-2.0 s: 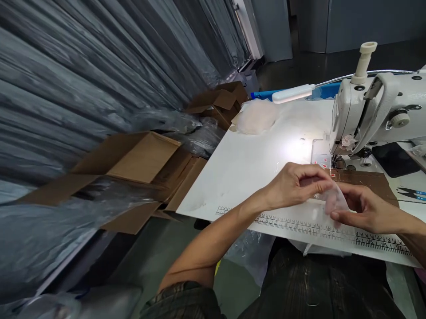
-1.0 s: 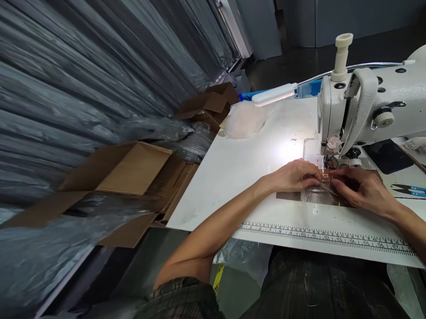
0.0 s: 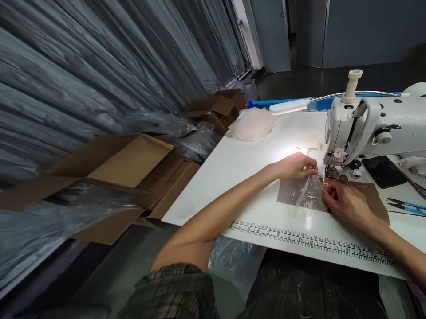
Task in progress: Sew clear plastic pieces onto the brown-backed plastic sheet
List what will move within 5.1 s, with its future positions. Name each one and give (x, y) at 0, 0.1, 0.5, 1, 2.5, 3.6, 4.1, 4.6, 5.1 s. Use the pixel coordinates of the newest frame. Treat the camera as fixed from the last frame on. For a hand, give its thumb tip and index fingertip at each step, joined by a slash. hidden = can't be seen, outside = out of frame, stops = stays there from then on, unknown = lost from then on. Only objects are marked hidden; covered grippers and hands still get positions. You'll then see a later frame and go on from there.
sheer translucent piece: (309, 189) (308, 188) (316, 191) (316, 188) (319, 192) stops
left hand: (316, 173)/(313, 175) (318, 169)/(318, 165) (311, 206)/(313, 205) (316, 197)/(317, 200) (318, 198)/(319, 198) (319, 198)/(317, 198) stops
right hand: (325, 191)/(326, 198) (326, 188)/(326, 187) (327, 191)/(321, 185) (339, 191)/(329, 189) (333, 194)/(322, 187) (333, 196)/(322, 187) (333, 195)/(321, 187) (330, 194)/(320, 187) (335, 194)/(324, 183)

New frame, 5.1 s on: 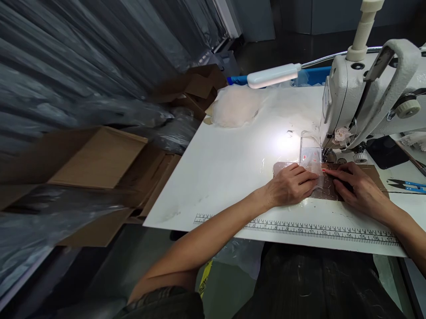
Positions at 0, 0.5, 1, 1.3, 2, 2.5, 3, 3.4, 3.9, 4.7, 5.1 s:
sheer translucent piece: (315, 179) (316, 179) (315, 177) (314, 176) (315, 167) (313, 164) (314, 164) (315, 164) stops
left hand: (316, 184)/(314, 183) (316, 183)/(316, 184) (315, 184)/(314, 168) (314, 181)/(312, 171) (320, 175)/(318, 161) (316, 172)/(319, 157) (316, 171)/(320, 157) (318, 172)/(320, 159) (318, 173)/(321, 159) (318, 172)/(319, 158) (314, 175)/(311, 179)
right hand: (335, 180)/(322, 169) (334, 184)/(320, 176) (333, 188)/(318, 182) (332, 188)/(317, 182) (332, 183)/(317, 174) (330, 179)/(316, 171) stops

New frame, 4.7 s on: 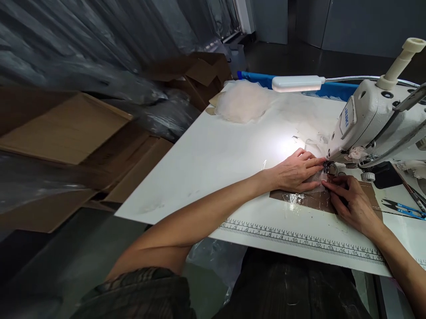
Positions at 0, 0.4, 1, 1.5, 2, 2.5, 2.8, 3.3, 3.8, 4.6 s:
sheer translucent piece: (318, 175) (319, 177) (319, 177) (318, 174) (317, 169) (315, 168) (316, 166) (315, 164) (314, 162) (310, 156)
left hand: (320, 183)/(321, 170) (316, 186)/(312, 189) (316, 185)/(316, 188) (314, 194)/(315, 193) (313, 193)/(316, 190) (311, 191)/(321, 184) (313, 191)/(319, 181) (315, 190)/(320, 171) (315, 189)/(321, 169) (316, 170)/(319, 147)
right hand: (332, 193)/(320, 184) (332, 193)/(320, 182) (332, 193)/(321, 182) (332, 194)/(321, 182) (331, 191)/(321, 179) (329, 186)/(322, 175) (329, 188)/(323, 177) (331, 186)/(324, 175) (345, 177)/(343, 181) (350, 179)/(351, 186)

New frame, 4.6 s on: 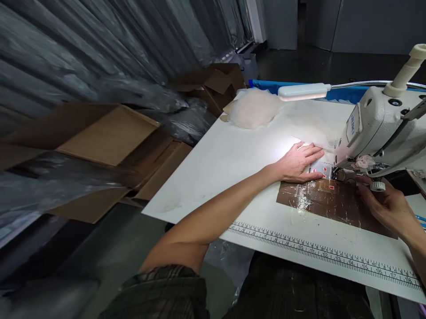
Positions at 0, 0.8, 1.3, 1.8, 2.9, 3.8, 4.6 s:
sheer translucent piece: (317, 161) (312, 163) (311, 181) (307, 185) (303, 193) (311, 200) (302, 188)
blue thread snips: (421, 222) (370, 203) (342, 192) (330, 180) (369, 209) (369, 209) (345, 205)
left hand: (323, 175)/(327, 152) (308, 172)/(302, 174) (309, 200)/(303, 181) (307, 203)/(302, 180) (301, 180)/(303, 177) (317, 177)/(321, 171) (320, 251)/(322, 239)

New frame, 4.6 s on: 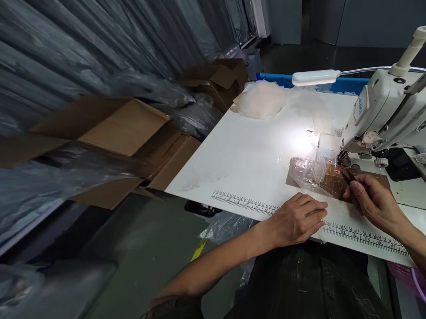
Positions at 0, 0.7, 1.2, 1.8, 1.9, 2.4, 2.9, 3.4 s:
sheer translucent piece: (313, 232) (310, 230) (280, 227) stops
blue thread snips: (349, 180) (326, 184) (405, 174) stops
left hand: (325, 222)/(327, 213) (320, 221)/(324, 215) (313, 162)/(315, 163) (321, 161)/(319, 163) (320, 160)/(317, 163) (321, 160)/(318, 164) (327, 172)/(323, 171) (327, 169)/(327, 171)
right hand: (348, 182)/(346, 188) (322, 180)/(336, 193) (340, 189)/(330, 177) (326, 173)/(322, 177) (329, 182)/(331, 189) (326, 181)/(331, 190) (344, 171)/(346, 179) (356, 177)/(356, 183)

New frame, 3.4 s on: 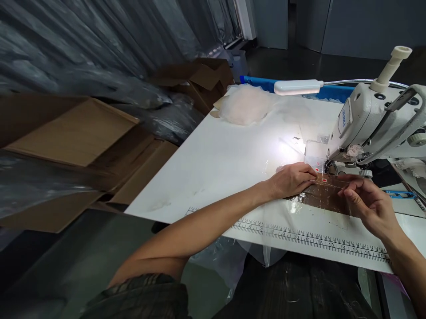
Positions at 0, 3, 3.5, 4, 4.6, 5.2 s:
sheer translucent piece: (304, 183) (306, 168) (303, 167) (296, 161) (310, 171) (311, 167)
left hand: (315, 179)/(315, 180) (314, 153)/(316, 156) (306, 149)/(309, 152) (303, 145)/(306, 142) (320, 173)/(323, 165) (318, 169)/(325, 166)

